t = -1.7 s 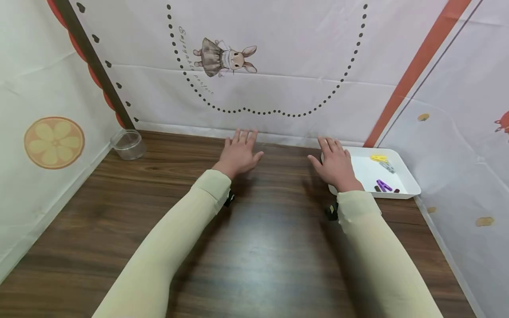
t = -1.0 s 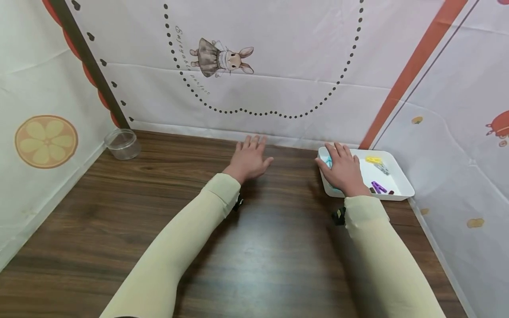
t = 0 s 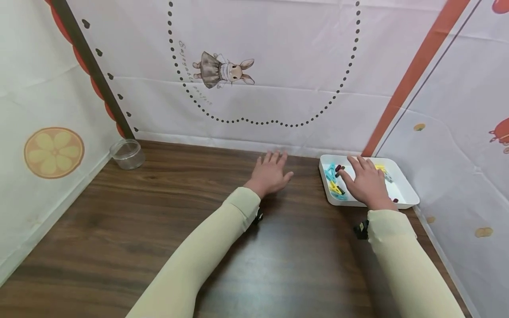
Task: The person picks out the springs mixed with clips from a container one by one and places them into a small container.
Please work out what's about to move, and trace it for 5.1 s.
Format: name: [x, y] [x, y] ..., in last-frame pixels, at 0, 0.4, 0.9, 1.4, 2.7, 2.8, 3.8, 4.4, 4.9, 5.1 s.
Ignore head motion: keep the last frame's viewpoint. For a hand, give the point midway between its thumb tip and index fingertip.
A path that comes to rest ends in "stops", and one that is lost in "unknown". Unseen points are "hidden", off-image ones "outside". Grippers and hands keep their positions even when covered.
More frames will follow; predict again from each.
left hand: [287, 161] [290, 163] [296, 165] [301, 168] [316, 173] [316, 175] [324, 182] [327, 184] [326, 184] [322, 183]

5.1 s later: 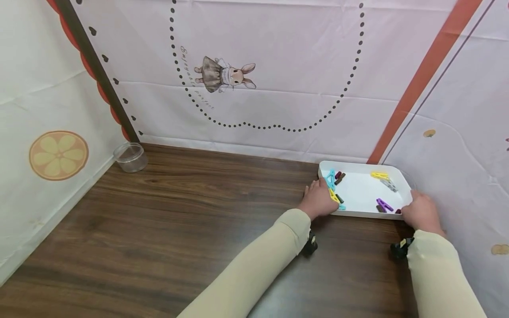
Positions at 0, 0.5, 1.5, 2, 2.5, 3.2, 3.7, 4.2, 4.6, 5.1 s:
white tray with clips: [367, 189] [365, 190] [351, 191] [343, 190] [332, 188] [321, 185] [314, 184] [303, 183] [296, 182] [288, 182]
left hand: [325, 190] [321, 188] [305, 185] [298, 183] [289, 182] [277, 179] [272, 178] [260, 178] [253, 177] [246, 177]
right hand: [409, 201] [411, 201] [397, 204] [388, 201] [377, 198] [363, 195] [357, 194] [343, 190] [336, 190] [329, 190]

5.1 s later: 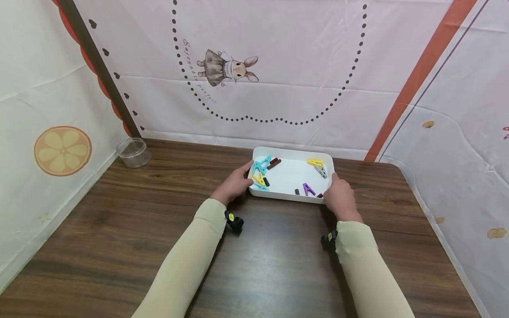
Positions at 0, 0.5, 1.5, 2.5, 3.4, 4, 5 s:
white tray with clips: [291, 175] [282, 174] [273, 180] [273, 182] stops
left hand: [249, 170] [240, 170] [229, 177] [229, 166] [229, 169] [217, 162] [171, 151]
right hand: [331, 182] [320, 180] [314, 186] [314, 172] [313, 177] stops

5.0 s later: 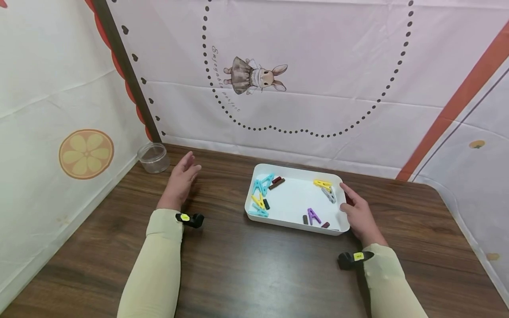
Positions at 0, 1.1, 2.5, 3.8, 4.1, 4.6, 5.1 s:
left hand: [191, 158] [159, 156] [137, 158] [142, 154] stops

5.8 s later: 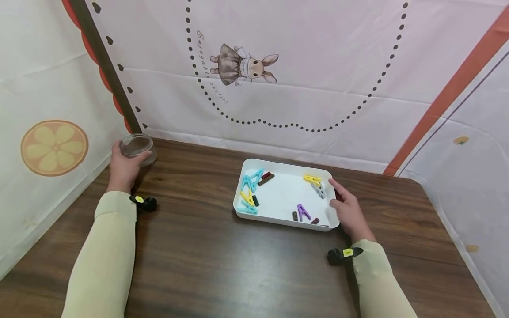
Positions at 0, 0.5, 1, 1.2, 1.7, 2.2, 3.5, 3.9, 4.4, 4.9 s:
small clear round container: [138, 149] [146, 151] [149, 150] [150, 150] [151, 147] [158, 147] [171, 155] [176, 160] [187, 165] [198, 168]
left hand: [130, 144] [138, 145] [141, 143] [142, 143] [142, 141] [149, 140] [161, 149] [168, 153] [180, 159] [192, 163]

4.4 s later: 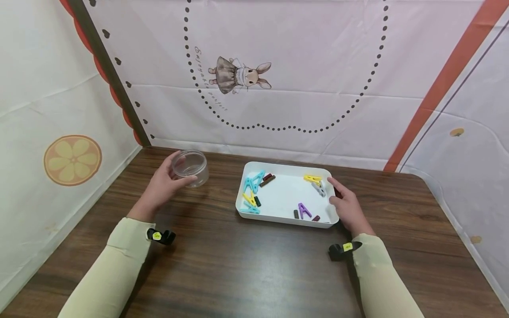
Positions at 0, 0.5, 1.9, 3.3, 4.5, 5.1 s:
small clear round container: [190, 169] [201, 172] [218, 181] [220, 188] stops
left hand: [183, 164] [194, 167] [213, 175] [217, 184] stops

